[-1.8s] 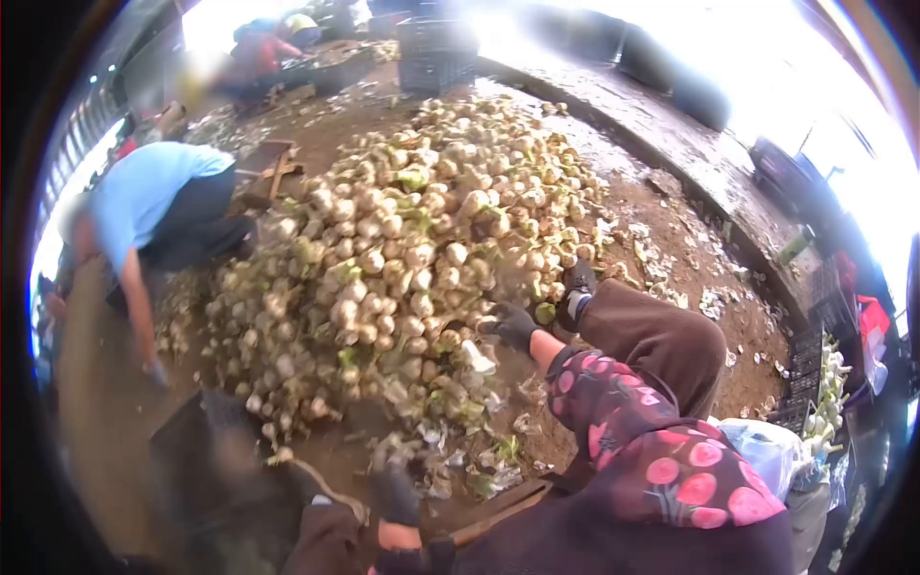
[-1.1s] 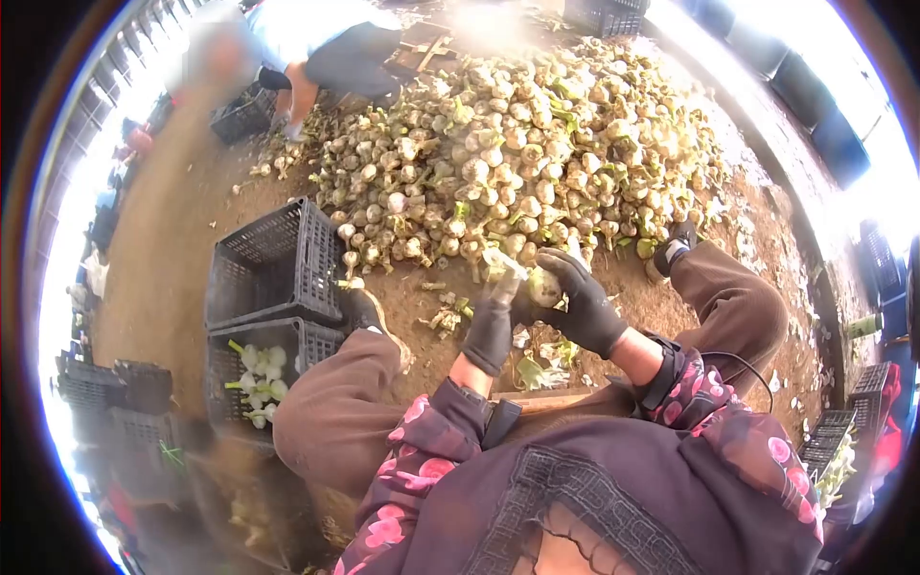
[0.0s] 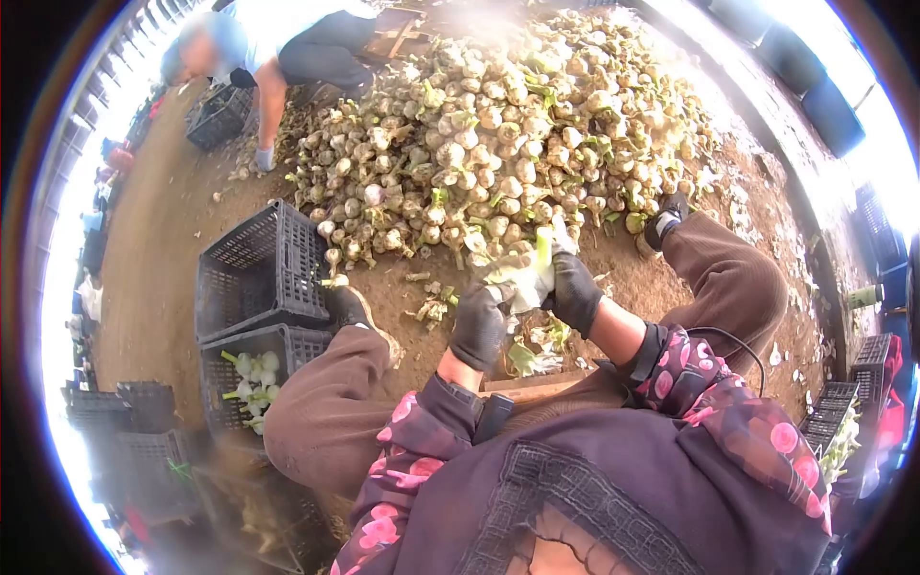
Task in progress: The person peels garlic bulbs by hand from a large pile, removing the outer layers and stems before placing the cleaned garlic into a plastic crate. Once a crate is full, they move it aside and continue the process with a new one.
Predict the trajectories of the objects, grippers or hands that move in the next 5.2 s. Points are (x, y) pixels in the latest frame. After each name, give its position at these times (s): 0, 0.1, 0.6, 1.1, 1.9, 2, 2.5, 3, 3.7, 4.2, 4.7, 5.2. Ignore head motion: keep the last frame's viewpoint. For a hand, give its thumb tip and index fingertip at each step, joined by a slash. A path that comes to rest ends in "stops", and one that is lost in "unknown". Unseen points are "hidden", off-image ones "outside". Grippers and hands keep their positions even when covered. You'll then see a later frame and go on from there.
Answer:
garlic bulb: (529, 283) (533, 279) (518, 267) (514, 280) (501, 288) (500, 290) (469, 298) (462, 294) hidden hidden (287, 371) (287, 371)
garlic bulb: hidden hidden hidden hidden hidden hidden hidden hidden (609, 125) (586, 128) (467, 265) (520, 273)
left hand: (510, 290)/(524, 266) (504, 292)/(522, 288) (514, 293)/(508, 255) (519, 311)/(500, 262) (512, 310)/(516, 277) (499, 300)/(500, 276) (476, 292)/(455, 266) (457, 287)/(440, 268) (344, 300)/(344, 288) (441, 260)/(441, 248) (424, 264)/(443, 257) (501, 258)/(492, 262)
right hand: (545, 242)/(529, 250) (545, 240)/(529, 247) (538, 250)/(524, 241) (534, 276)/(542, 275) (555, 248)/(554, 245) (526, 263)/(518, 260) (476, 280)/(464, 265) (472, 363)/(464, 360) (603, 142)/(611, 142) (582, 131)/(592, 112) (490, 277)/(450, 236) (510, 295)/(495, 242)

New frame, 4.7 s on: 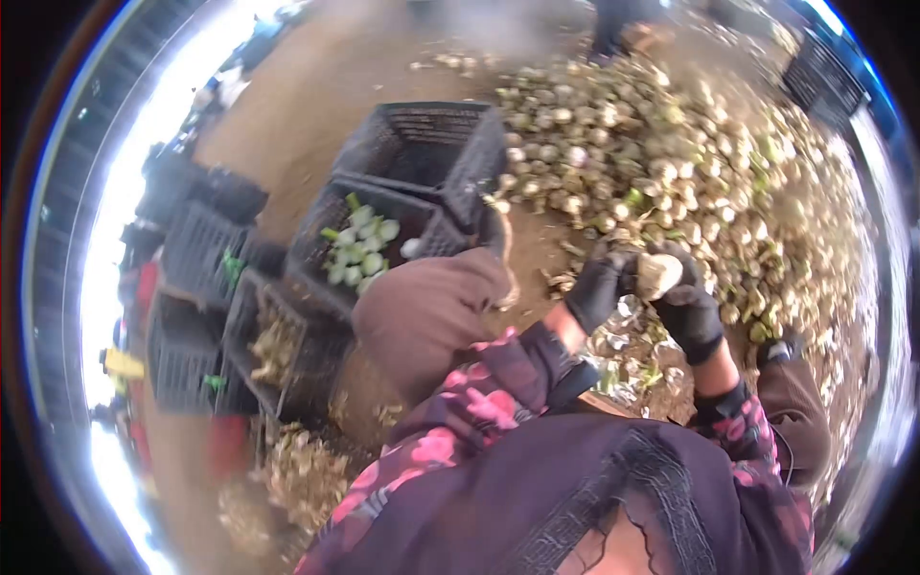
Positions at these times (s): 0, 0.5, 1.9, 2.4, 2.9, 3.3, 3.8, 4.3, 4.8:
garlic bulb: (657, 275) (657, 312) (726, 324) (692, 294) (684, 299) (691, 304) (684, 328) (644, 317) (424, 220)
left hand: (620, 248)/(637, 254) (678, 288)/(661, 285) (640, 331)/(640, 320) (682, 318)/(683, 279) (676, 323)/(678, 271) (672, 326)/(681, 275) (661, 345)/(687, 298) (622, 311)/(642, 291) (488, 232)/(481, 227)
right hand: (675, 298)/(661, 243) (667, 322)/(689, 274) (734, 304)/(710, 294) (708, 300)/(704, 285) (708, 311)/(704, 320) (700, 309)/(693, 316) (752, 294)/(747, 288) (658, 307)/(658, 301) (668, 193)/(677, 186)

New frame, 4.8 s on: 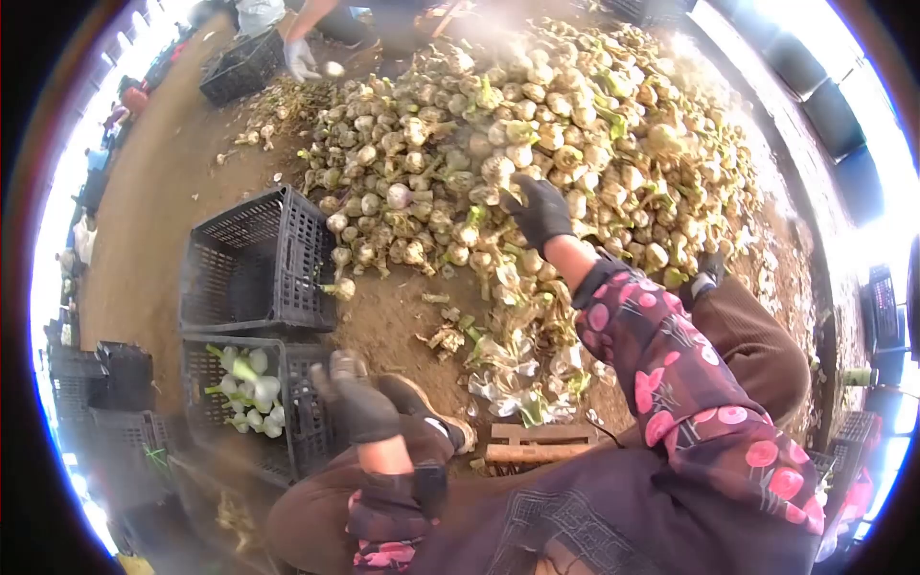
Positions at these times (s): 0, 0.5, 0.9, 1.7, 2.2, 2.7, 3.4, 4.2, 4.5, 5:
garlic bulb: (499, 171) (497, 321) (562, 334) (552, 342) (562, 354) (562, 342) (567, 329) (564, 327) (574, 324) (552, 356)
left hand: (332, 366)/(324, 356) (500, 345)/(479, 301) (546, 353)/(547, 329) (561, 356)/(555, 313) (584, 388)/(595, 368) (568, 375)/(577, 344) (595, 386)/(567, 324) (571, 375)/(558, 328) (572, 373)/(553, 327) (573, 408)/(578, 366)
right hand: (512, 202)/(519, 187) (512, 307)/(503, 294) (567, 375)/(577, 324) (579, 384)/(595, 335) (584, 352)/(581, 320) (628, 363)/(604, 337) (617, 347)/(604, 329) (601, 346)/(603, 354) (616, 339)/(612, 351) (621, 303)/(628, 310)

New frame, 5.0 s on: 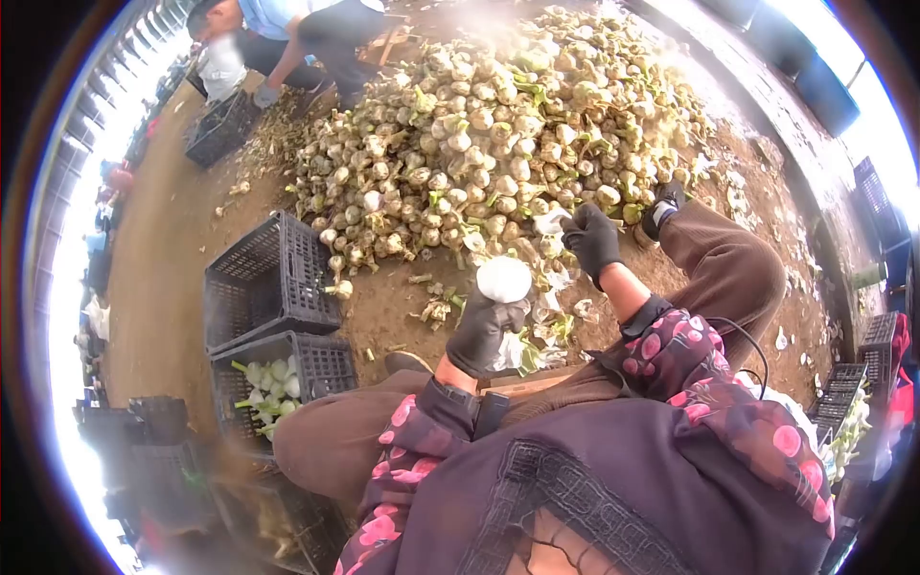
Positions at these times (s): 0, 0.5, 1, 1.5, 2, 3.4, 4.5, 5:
garlic bulb: (503, 279) (327, 313) hidden hidden hidden hidden hidden hidden
garlic bulb: hidden hidden (521, 122) (462, 246) (491, 267) (502, 264) (381, 296) hidden
left hand: (517, 307)/(515, 272) (348, 321)/(349, 317) (409, 271)/(398, 261) (439, 250)/(440, 244) (465, 266)/(476, 263) (516, 285)/(498, 245) (397, 310)/(390, 291) (400, 284)/(390, 271)
right hand: (560, 225)/(569, 231) (553, 262)/(552, 258) (521, 140)/(518, 124) (464, 258)/(464, 237) (498, 291)/(487, 247) (517, 244)/(509, 242) (551, 272)/(562, 273) (522, 177)/(506, 165)

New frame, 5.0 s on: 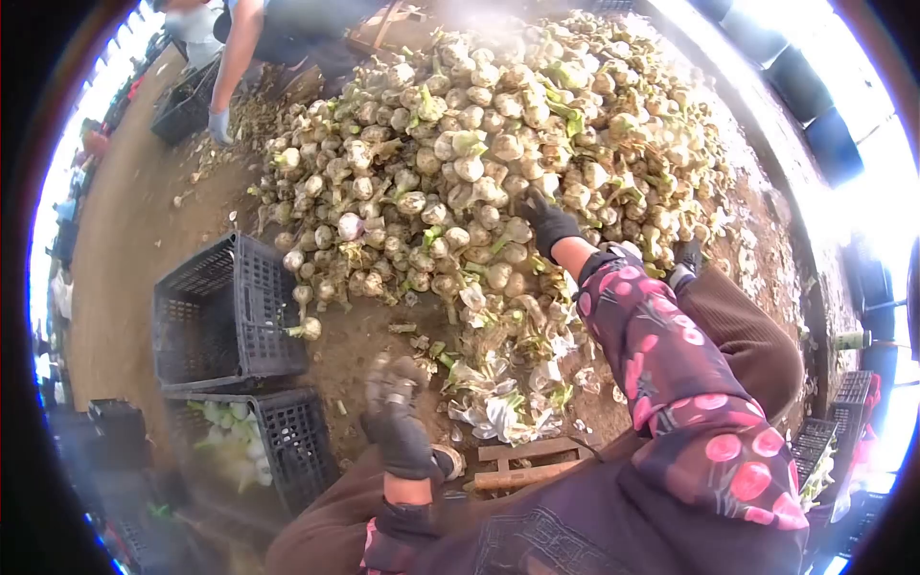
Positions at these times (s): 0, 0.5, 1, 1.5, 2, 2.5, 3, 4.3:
garlic bulb: (526, 203) (505, 329) (514, 405) (525, 414) (556, 411) (549, 432) (542, 395) (556, 423)
left hand: (394, 386)/(378, 360) (475, 367)/(466, 343) (488, 387)/(496, 374) (498, 408)/(497, 370) (544, 449)/(562, 398) (520, 408)/(519, 396) (533, 422)/(523, 365) (550, 454)/(540, 383)
right hand: (541, 224)/(523, 206) (524, 349)/(503, 306) (519, 438)/(517, 387) (534, 434)/(532, 414) (580, 367)/(560, 344) (581, 409)/(544, 421) (566, 383)/(547, 373) (582, 336)/(571, 333)

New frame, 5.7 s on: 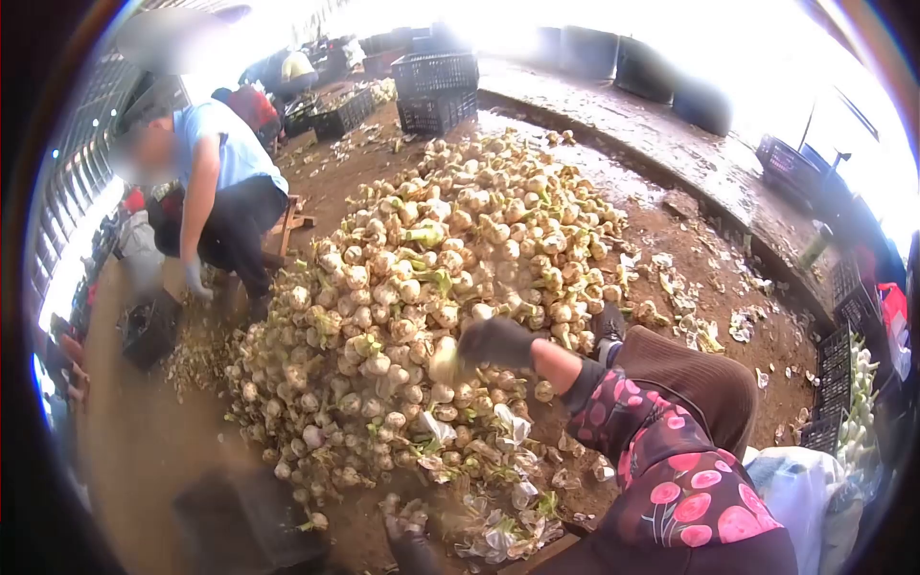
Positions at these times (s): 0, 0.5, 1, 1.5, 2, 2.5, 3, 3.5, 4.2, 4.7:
garlic bulb: (448, 361) (445, 535) (455, 527) (472, 524) (479, 519) (486, 516) (484, 511) (466, 519) (466, 523) (498, 522)
left hand: (407, 505)/(384, 486) (454, 548)/(417, 522) (467, 537)/(431, 513) (473, 544)/(459, 511) (463, 532)/(463, 511) (468, 536)/(450, 504) (504, 540)/(482, 519) (498, 541)/(442, 515) (488, 539)/(434, 523) (504, 542)/(475, 511)
right hand: (469, 355)/(462, 353) (461, 532)/(430, 510) (552, 524)/(519, 503) (487, 533)/(461, 491) (493, 543)/(464, 494) (490, 486)/(474, 485) (505, 482)/(471, 488) (485, 534)/(498, 508) (477, 524)/(494, 511) (509, 460)/(509, 461)

